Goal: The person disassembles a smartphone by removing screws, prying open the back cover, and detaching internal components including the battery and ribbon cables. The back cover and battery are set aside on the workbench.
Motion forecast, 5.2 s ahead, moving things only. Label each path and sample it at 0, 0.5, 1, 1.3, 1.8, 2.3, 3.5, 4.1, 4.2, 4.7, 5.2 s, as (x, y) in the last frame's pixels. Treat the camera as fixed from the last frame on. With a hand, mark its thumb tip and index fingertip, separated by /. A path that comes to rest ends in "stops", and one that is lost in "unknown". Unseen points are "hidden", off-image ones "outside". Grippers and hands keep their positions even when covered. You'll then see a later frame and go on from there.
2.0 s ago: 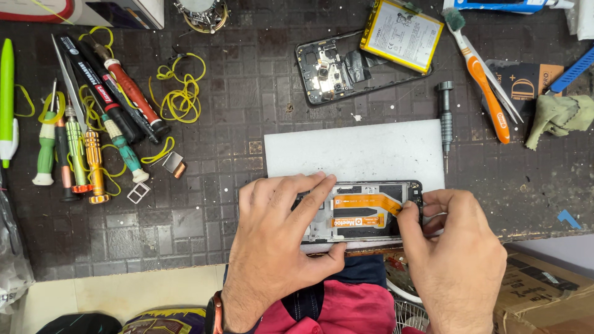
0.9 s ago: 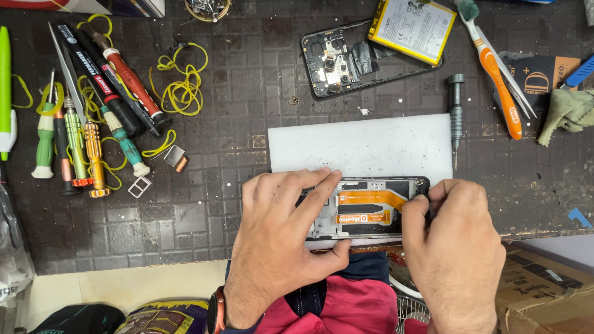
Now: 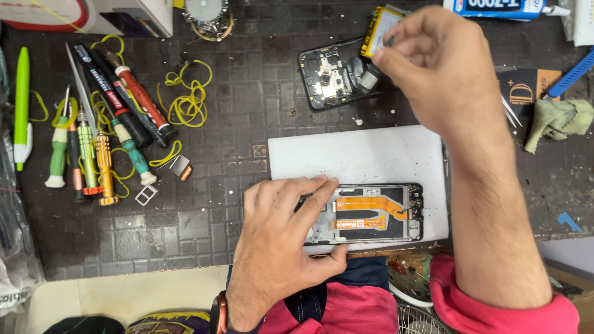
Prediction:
small black speaker module: (370, 77) (352, 59) stops
bent orange ribbon cable: (372, 202) (372, 202) (372, 202) (372, 202) (375, 202) (375, 200) (377, 199) (405, 144) (404, 99) (350, 51) (350, 51)
left hand: (340, 246)/(332, 180) (340, 245)/(333, 179) (341, 246)/(334, 179) (342, 246)/(335, 181) (343, 245)/(334, 182) (343, 244)/(334, 182) (344, 243)/(340, 189) (342, 245)/(337, 190) (342, 246)/(337, 192) (342, 243)/(336, 192) (344, 246)/(334, 184)
right hand: (381, 52)/(392, 37) (435, 154)/(438, 139) (424, 222)/(431, 211) (419, 223)/(422, 211) (407, 222)/(417, 209) (408, 218)/(419, 209) (410, 213)/(424, 199) (462, 151)/(473, 139) (456, 104)/(460, 97) (458, 96)/(469, 84) (426, 211)/(438, 190)

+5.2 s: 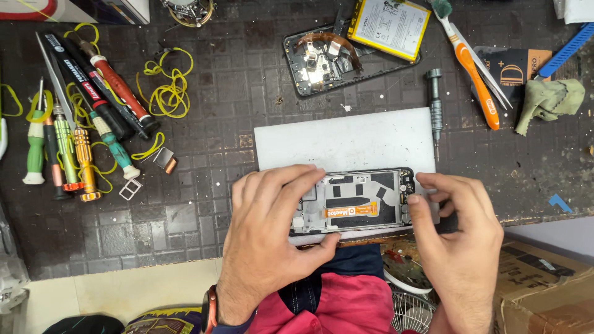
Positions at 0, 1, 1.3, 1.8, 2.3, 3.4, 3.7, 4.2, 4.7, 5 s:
smartphone chassis with orange label: (348, 201) (319, 203) (345, 201) stops
small circuit board with antenna wire: (407, 186) hidden hidden (404, 186) (428, 180) (377, 62) (379, 57) stops
left hand: (331, 236)/(319, 174) (326, 232)/(312, 171) (329, 233)/(311, 165) (328, 234)/(317, 171) (329, 232)/(318, 172) (328, 233)/(314, 165) (325, 243)/(312, 164) (326, 240)/(322, 177) (339, 241)/(324, 166) (341, 240)/(323, 167)
right hand: (414, 198)/(425, 176) (325, 175)/(328, 166) (358, 158)/(363, 155) (468, 131)/(470, 134) (524, 137)/(514, 144) outside/(437, 7) (427, 27)/(425, 14) (460, 154)/(466, 151) (482, 159)/(493, 146) (494, 142)/(500, 129)

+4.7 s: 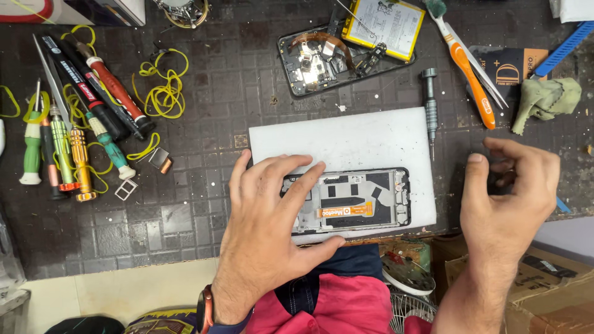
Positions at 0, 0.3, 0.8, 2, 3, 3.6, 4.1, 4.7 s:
metal tweezers: (475, 64) (475, 64) (470, 66) (508, 193) (492, 153) (472, 151) (460, 140) (451, 138)
right hand: (479, 161)/(490, 149) (491, 145)/(496, 132) (491, 95)/(500, 85) (468, 191)/(483, 187) (460, 170)/(458, 162) (451, 170)/(463, 158) (444, 163)/(448, 147) (439, 159)/(438, 150)

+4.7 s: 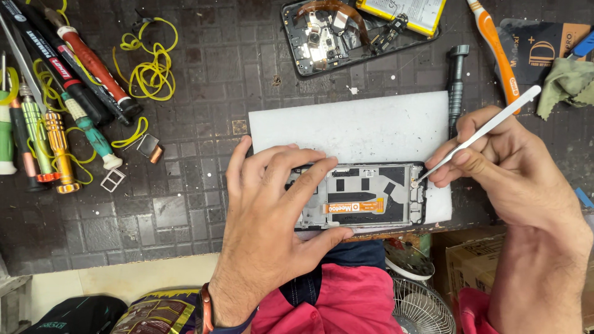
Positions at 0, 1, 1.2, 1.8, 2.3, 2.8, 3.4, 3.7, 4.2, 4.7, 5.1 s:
smartphone chassis with orange label: (355, 196) (353, 218) (376, 181) (379, 194) (367, 181) (362, 184) (359, 183) (357, 183) (357, 186) (383, 175) (371, 178)
metal tweezers: (481, 133) (401, 180) (444, 197) (389, 233) (365, 251) (393, 299) (355, 284) (347, 287) (348, 286) (436, 295) (439, 256)
left hand: (348, 237)/(332, 163) (337, 250)/(316, 171) (352, 260)/(274, 149) (300, 242)/(282, 159) (284, 236)/(271, 152) (272, 230)/(281, 155) (273, 230)/(297, 167) (273, 222)/(295, 167) (289, 206)/(300, 169) (377, 225)/(362, 151) (358, 225)/(339, 165)
right hand: (458, 151)/(458, 140) (395, 200)/(405, 182) (430, 207)/(434, 198) (374, 245)/(359, 216) (371, 263)/(345, 236) (360, 290)/(364, 281) (330, 262)/(355, 266) (324, 256)/(344, 266) (331, 255)/(345, 249) (415, 288)/(431, 276) (423, 274)/(441, 261)

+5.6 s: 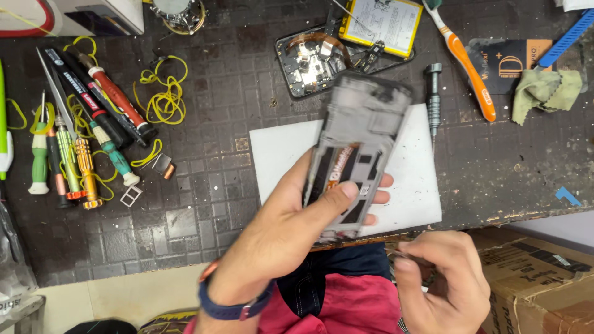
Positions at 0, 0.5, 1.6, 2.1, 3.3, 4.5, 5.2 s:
smartphone chassis with orange label: (355, 158) (320, 163) (313, 154) (308, 154) (309, 155) (314, 157) (314, 159)
metal tweezers: (401, 258) (381, 243) (368, 235) (371, 235) (369, 233) (361, 224) (380, 231)
left hand: (354, 186)/(363, 165) (270, 141)/(355, 138) (266, 139)/(353, 133) (261, 142)/(345, 133) (261, 144)/(344, 132) stops
right hand: (401, 251)/(411, 244) (376, 244)/(384, 229) (364, 235)/(372, 222) (360, 227)/(370, 217) (363, 234)/(374, 219) (368, 223)/(375, 212) (372, 225)/(385, 214)

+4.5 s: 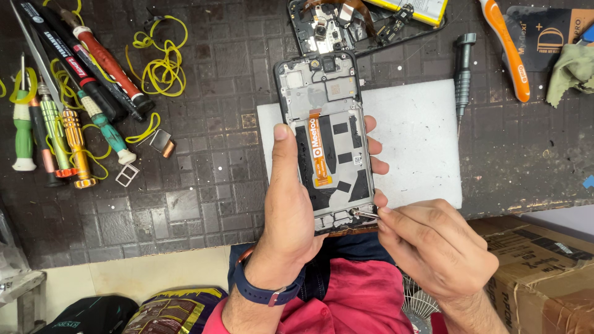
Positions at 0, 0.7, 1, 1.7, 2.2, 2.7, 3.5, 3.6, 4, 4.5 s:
metal tweezers: (375, 216) (396, 225) (390, 223) (387, 227) (383, 223) (371, 216) (405, 209) (424, 202) (453, 60) (400, 30)
tiny round vibration motor: (355, 212) (355, 212) (355, 212) (355, 212) (360, 213) (359, 213) (396, 206) (416, 197) (423, 38) hidden
right hand: (381, 215)/(391, 205) (387, 218)/(403, 207) (391, 225)/(392, 197) (395, 234)/(399, 216) (387, 228)/(396, 211) (385, 228)/(383, 205) (411, 204)/(421, 198) (427, 194)/(439, 188) (455, 68)/(454, 52) (419, 44)/(404, 20)

